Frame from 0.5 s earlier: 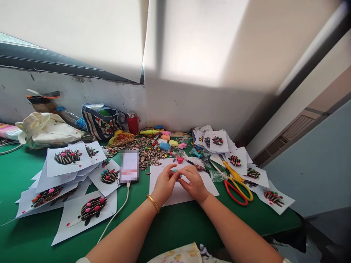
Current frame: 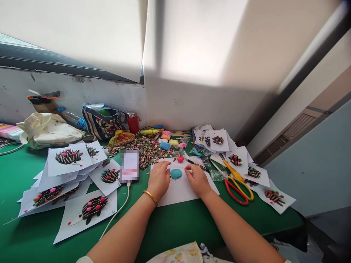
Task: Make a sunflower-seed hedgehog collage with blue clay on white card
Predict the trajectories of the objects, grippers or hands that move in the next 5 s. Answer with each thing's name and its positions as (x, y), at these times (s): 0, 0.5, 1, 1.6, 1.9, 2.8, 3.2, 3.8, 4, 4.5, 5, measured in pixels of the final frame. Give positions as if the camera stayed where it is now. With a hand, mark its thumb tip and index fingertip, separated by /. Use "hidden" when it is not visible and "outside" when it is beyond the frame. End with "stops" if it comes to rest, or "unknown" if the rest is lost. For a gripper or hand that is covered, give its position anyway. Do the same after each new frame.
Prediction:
small white card: (177, 180) (178, 184) (178, 192) (179, 184) stops
flat blue clay oval: (176, 174) (178, 176) (178, 185) (176, 178) stops
left hand: (169, 170)/(172, 164) (172, 173)/(173, 169) (171, 177)/(179, 170) (166, 176)/(173, 167) (176, 177)/(175, 167) (178, 179)/(175, 167) (178, 180)/(175, 167) unknown
right hand: (187, 170)/(185, 170) (187, 172)/(185, 172) (181, 173)/(177, 171) (185, 170)/(183, 171) (185, 169)/(182, 170) (191, 174)/(181, 169) (190, 174)/(180, 169) (191, 176)/(181, 169) (190, 176)/(181, 172) (189, 175)/(180, 170) (190, 175)/(181, 166)

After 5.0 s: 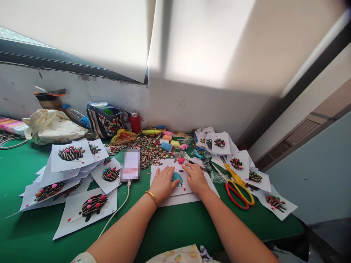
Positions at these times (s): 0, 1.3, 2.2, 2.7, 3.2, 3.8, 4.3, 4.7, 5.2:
right hand: (190, 176)/(181, 167) (187, 176)/(179, 171) (188, 175)/(180, 170) (188, 175)/(181, 171) (188, 176)/(181, 170) (189, 176)/(180, 171) (188, 177)/(180, 171) (187, 174)/(180, 171) (184, 173)/(181, 174)

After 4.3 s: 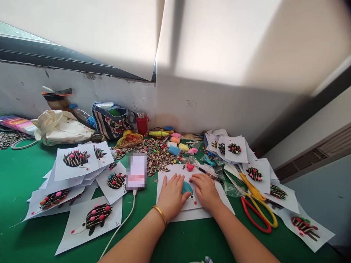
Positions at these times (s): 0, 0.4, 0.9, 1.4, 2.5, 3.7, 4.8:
right hand: (199, 187)/(189, 180) (197, 184)/(190, 179) (194, 183)/(191, 183) (194, 182)/(192, 183) (194, 184)/(192, 184) (199, 189)/(190, 185) (215, 179)/(208, 174)

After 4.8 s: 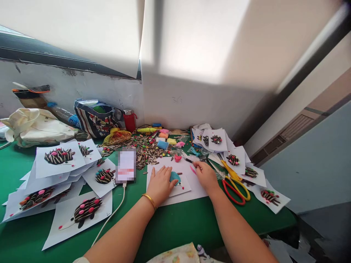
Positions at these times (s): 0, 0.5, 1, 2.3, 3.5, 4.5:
pink clay sculpting tool: (193, 169) (192, 168) hidden (182, 176) (183, 174) hidden
right hand: (199, 167)/(193, 163) (196, 171)/(196, 170) (187, 173)/(183, 172) (185, 178)/(183, 175) (185, 174)/(185, 174) (187, 176)/(178, 173)

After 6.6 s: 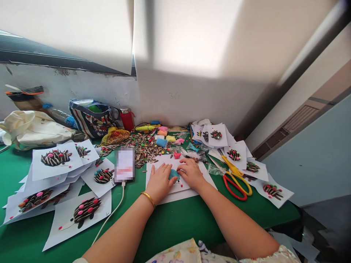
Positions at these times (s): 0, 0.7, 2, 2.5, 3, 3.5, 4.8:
right hand: (179, 171)/(177, 171) (185, 173)/(177, 170) (185, 174)/(176, 171) (185, 175)/(176, 171) (189, 167)/(184, 164) (187, 167)/(184, 167) (183, 170)/(182, 171)

